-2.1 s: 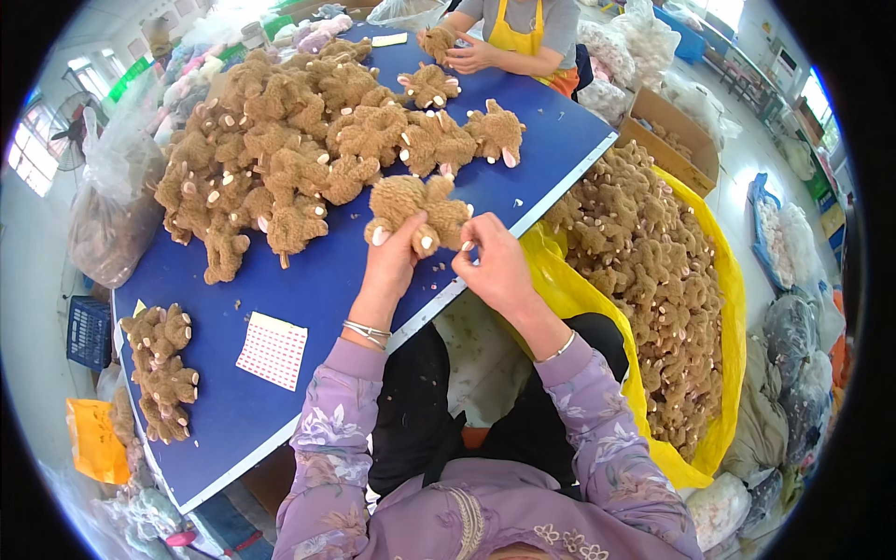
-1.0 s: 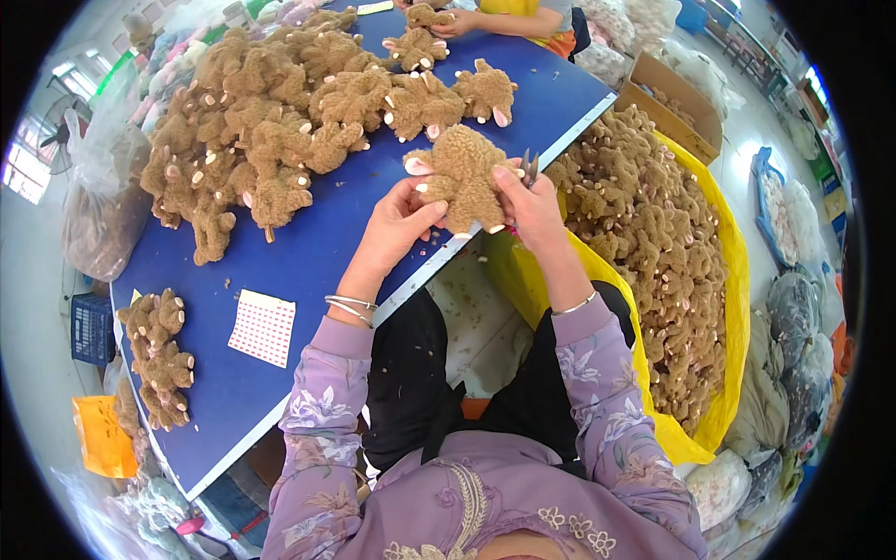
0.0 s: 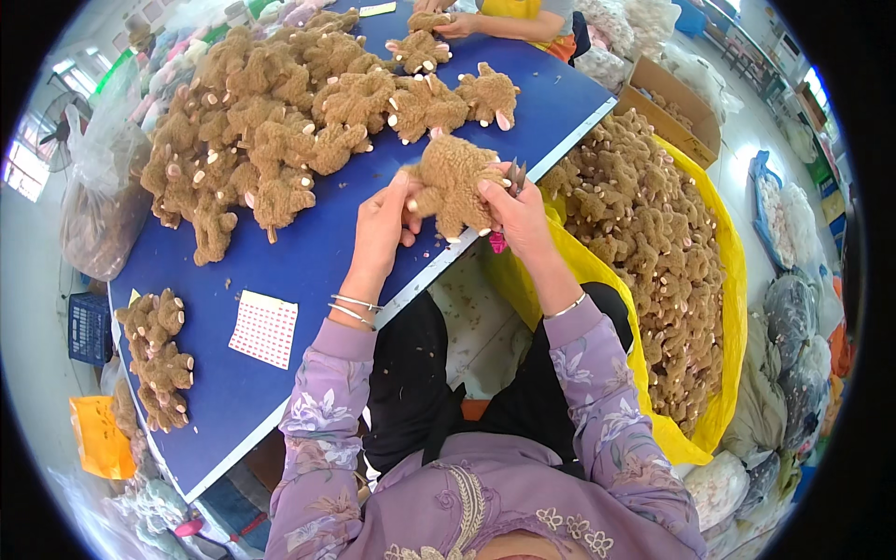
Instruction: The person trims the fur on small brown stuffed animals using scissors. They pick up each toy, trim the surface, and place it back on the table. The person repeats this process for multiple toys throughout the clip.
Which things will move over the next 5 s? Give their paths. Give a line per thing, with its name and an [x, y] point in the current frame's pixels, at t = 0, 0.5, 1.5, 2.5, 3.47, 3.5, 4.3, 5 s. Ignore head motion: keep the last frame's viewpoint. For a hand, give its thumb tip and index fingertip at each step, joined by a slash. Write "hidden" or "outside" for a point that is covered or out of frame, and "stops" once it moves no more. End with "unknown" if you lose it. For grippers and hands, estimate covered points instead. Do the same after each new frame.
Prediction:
brown plush bunny: [455, 183] [435, 179] [742, 157] hidden hidden hidden hidden hidden
brown plush bunny: [281, 199] [281, 199] [282, 183] [414, 189] [444, 199] [449, 196] [434, 219] [434, 211]
small scissors with pink cord: [514, 182] [494, 191] [633, 161] [489, 180] [480, 253] [479, 255] [508, 173] [504, 190]
left hand: [404, 178]/[424, 197] [441, 202]/[437, 185] [285, 169]/[266, 166] [398, 191]/[404, 181] [392, 180]/[420, 198] [387, 181]/[415, 197] [424, 194]/[433, 184] [399, 179]/[421, 171]
right hand: [484, 181]/[486, 177] [462, 205]/[467, 199] [652, 142]/[635, 136] [454, 191]/[460, 194] [453, 218]/[450, 190] [455, 210]/[455, 187] [475, 179]/[480, 180] [477, 191]/[481, 195]

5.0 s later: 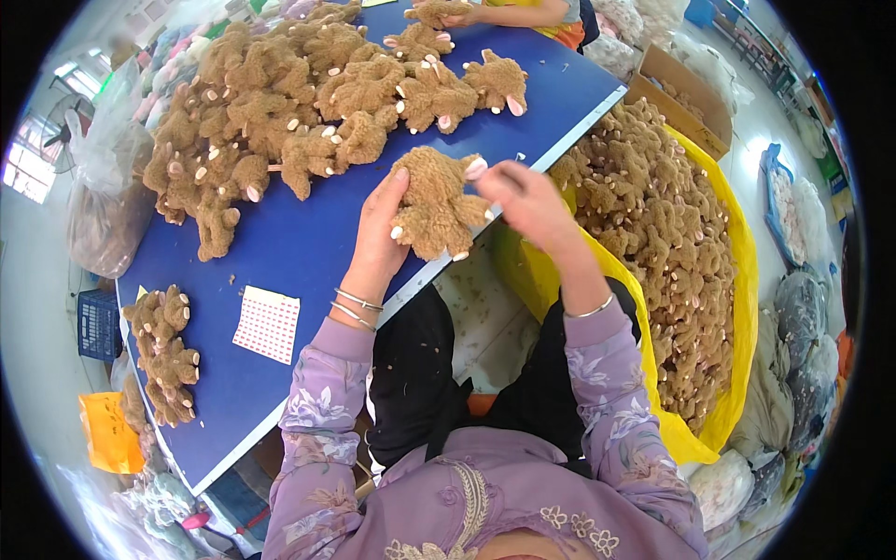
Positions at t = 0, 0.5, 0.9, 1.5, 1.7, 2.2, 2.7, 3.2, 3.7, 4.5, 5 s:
brown plush bunny: [437, 203] [432, 192] [402, 171] [407, 167] [408, 170] [385, 170] [451, 201] [446, 195] [445, 194] [362, 382] [369, 393]
small scissors with pink cord: [510, 181] [497, 182] [521, 174] [478, 188] [470, 191] [454, 238] [507, 172] [507, 177] [505, 185] hidden hidden
sheet of red arrow stickers: [267, 323] [267, 323] [267, 323] [267, 323] [267, 323] [267, 323] [267, 323] [267, 323] [267, 323] [267, 323] [331, 313]
left hand: [400, 171]/[424, 163] [431, 190]/[431, 171] [403, 174]/[400, 162] [417, 186]/[409, 170] [424, 180]/[416, 173] [389, 170]/[384, 160] [456, 219]/[454, 186] [443, 212]/[444, 177] [442, 214]/[439, 178] [355, 401]/[367, 366] [368, 422]/[362, 389]
right hand: [481, 182]/[486, 186] [464, 191]/[465, 189] [484, 174]/[479, 178] [446, 203]/[450, 204] [442, 206]/[456, 201] [437, 232]/[447, 217] [473, 181]/[476, 182] [479, 175]/[488, 192] [477, 179]/[487, 191] [348, 261]/[346, 257] [412, 335]/[380, 316]

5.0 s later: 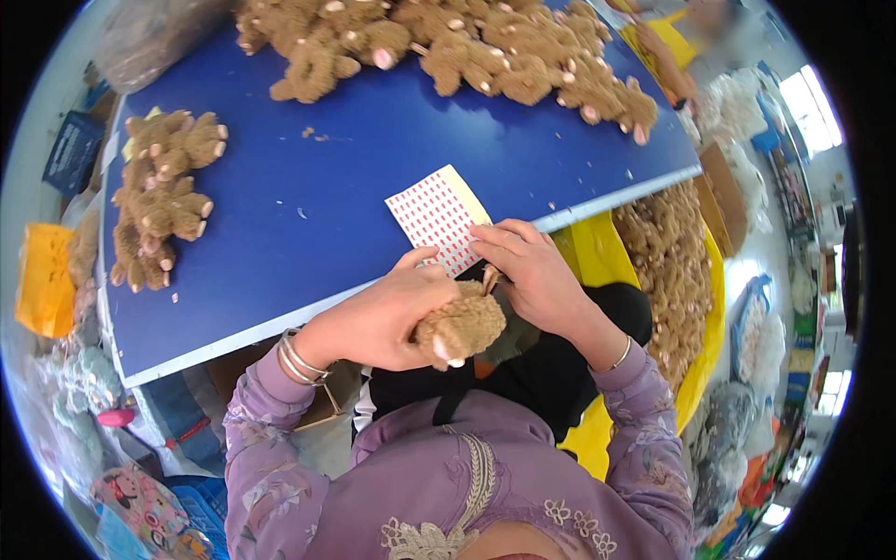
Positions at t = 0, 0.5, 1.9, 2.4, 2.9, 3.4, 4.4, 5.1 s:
brown plush bunny: [459, 322] [480, 314] [379, 216] [508, 243] [530, 251] [528, 239] [207, 173] [229, 179]
small scissors with pink cord: hidden [542, 257] [607, 252] [579, 274] [587, 275] [631, 276] [579, 273] [545, 256]
sheet of red arrow stickers: [438, 220] [467, 229] stops
left hand: [440, 354]/[455, 315] [467, 331]/[469, 308] [382, 221]/[386, 199] [503, 233]/[510, 213] [515, 246]/[522, 220] [507, 232]/[518, 208] [192, 199]/[187, 179] [237, 208]/[230, 218]
right hand: [501, 278]/[481, 245] [509, 262]/[516, 254] [571, 248]/[573, 247] [534, 281]/[532, 279] [553, 277]/[550, 278] [585, 268]/[598, 259] [545, 275]/[547, 280] [509, 257]/[488, 248]

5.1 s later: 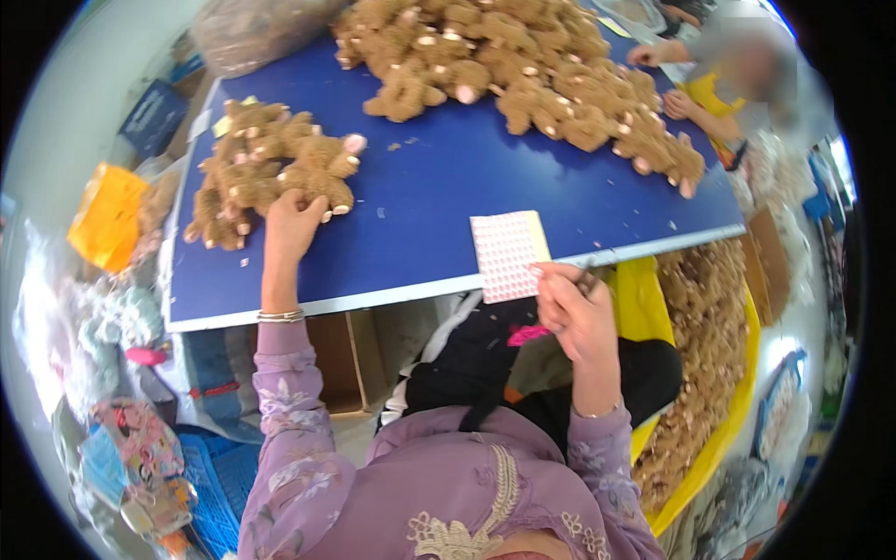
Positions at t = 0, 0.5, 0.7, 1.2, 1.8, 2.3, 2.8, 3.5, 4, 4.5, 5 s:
brown plush bunny: [319, 172] [524, 211] [535, 212] [544, 216] [545, 232] [538, 230] [543, 245] [544, 241] [549, 250] [555, 266] [558, 264]
small scissors with pink cord: [584, 283] [582, 278] [591, 278] [585, 286] [577, 295] [610, 298] [601, 283] [604, 293] [610, 294] [598, 294] [620, 282]
left hand: [322, 199]/[312, 206] [504, 244]/[493, 247] [523, 252]/[510, 254] [527, 268]/[535, 233] [532, 255]/[541, 238] [533, 254]/[542, 234] [553, 268]/[551, 234] [557, 269]/[553, 237] [544, 252]/[551, 233] [551, 257]/[559, 244] [542, 255]/[554, 239]
right hand: [553, 279]/[536, 269] [544, 273]/[528, 256] [555, 270]/[542, 247] [551, 276]/[545, 251] [556, 283]/[552, 254] [588, 278]/[603, 252] [576, 266]/[571, 263] [572, 280]/[574, 270] [578, 286]/[576, 289] [581, 289]/[585, 284] [592, 272]/[606, 277]

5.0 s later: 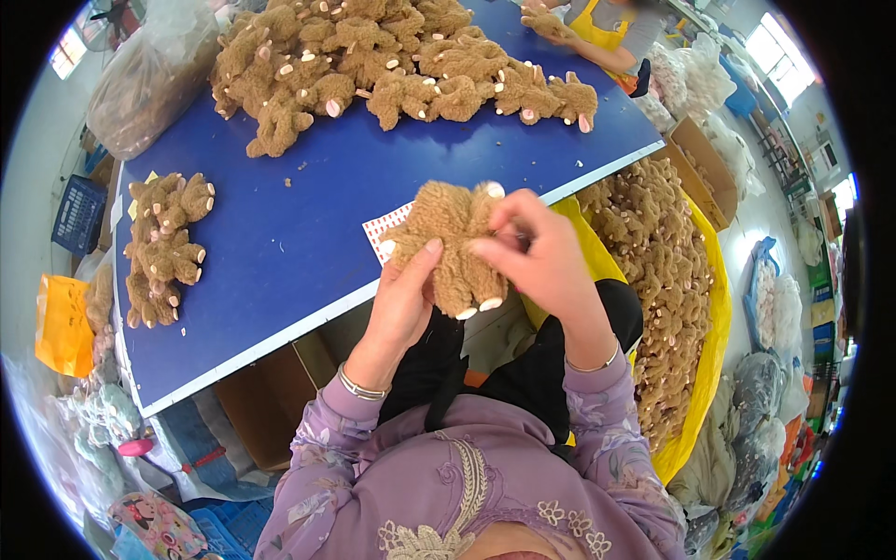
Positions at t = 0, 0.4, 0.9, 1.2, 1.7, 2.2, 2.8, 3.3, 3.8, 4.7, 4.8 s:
brown plush bunny: [449, 242] [445, 230] [451, 242] [451, 247] [452, 244] [458, 235] [450, 233] [415, 224] [418, 224] [439, 225] [440, 224]
small scissors with pink cord: [519, 238] [531, 251] [509, 259] [513, 254] [520, 245] [509, 256] [515, 252] [540, 254] [541, 254] [509, 250] [509, 250]
left hand: [430, 238]/[442, 218] [430, 234]/[439, 212] [441, 237]/[453, 222] [444, 246]/[458, 229] [434, 236]/[452, 218] [445, 239]/[456, 219] [429, 230]/[444, 214] [398, 222]/[410, 205] [401, 223]/[414, 206] [432, 232]/[443, 215] [434, 233]/[446, 217]
right hand: [485, 239]/[503, 238] [493, 252]/[494, 254] [477, 261]/[497, 256] [471, 269]/[493, 259] [480, 258]/[496, 260] [470, 253]/[464, 240] [485, 256]/[483, 242] [518, 245]/[509, 258] [514, 246]/[503, 245] [468, 259]/[492, 261] [467, 258]/[491, 261]

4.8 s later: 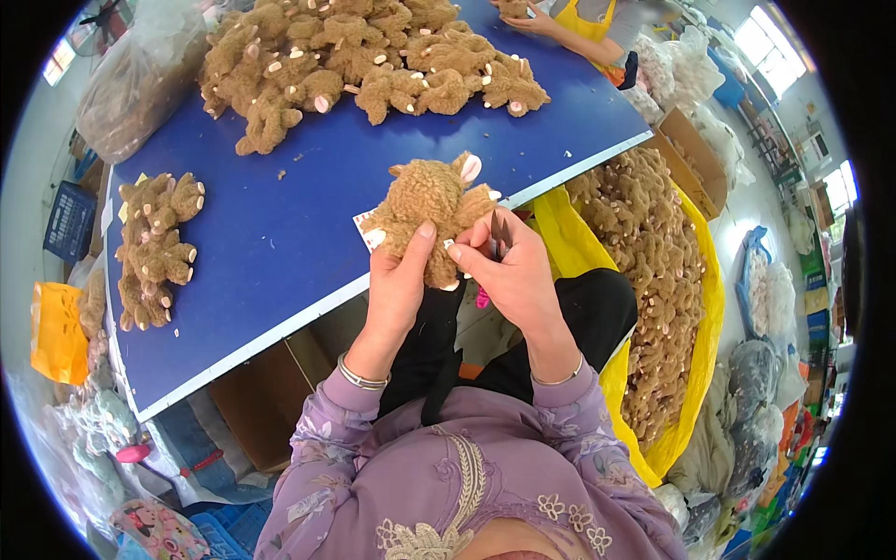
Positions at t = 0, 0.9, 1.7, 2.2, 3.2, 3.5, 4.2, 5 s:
brown plush bunny: [428, 216] [436, 226] [444, 230] [450, 232] [446, 226] [442, 226] [430, 217] [438, 222]
left hand: [424, 224]/[434, 209] [422, 234]/[438, 217] [425, 232]/[435, 209] [452, 250]/[448, 218] [457, 250]/[448, 216] [454, 249]/[444, 227] [421, 221]/[429, 200] [418, 219]/[429, 205]
right hand: [457, 248]/[481, 250] [458, 245]/[480, 244] [457, 246]/[469, 223] [465, 256]/[466, 229] [470, 251]/[467, 233] [469, 250]/[464, 243] [477, 231]/[466, 230] [487, 219]/[470, 233]

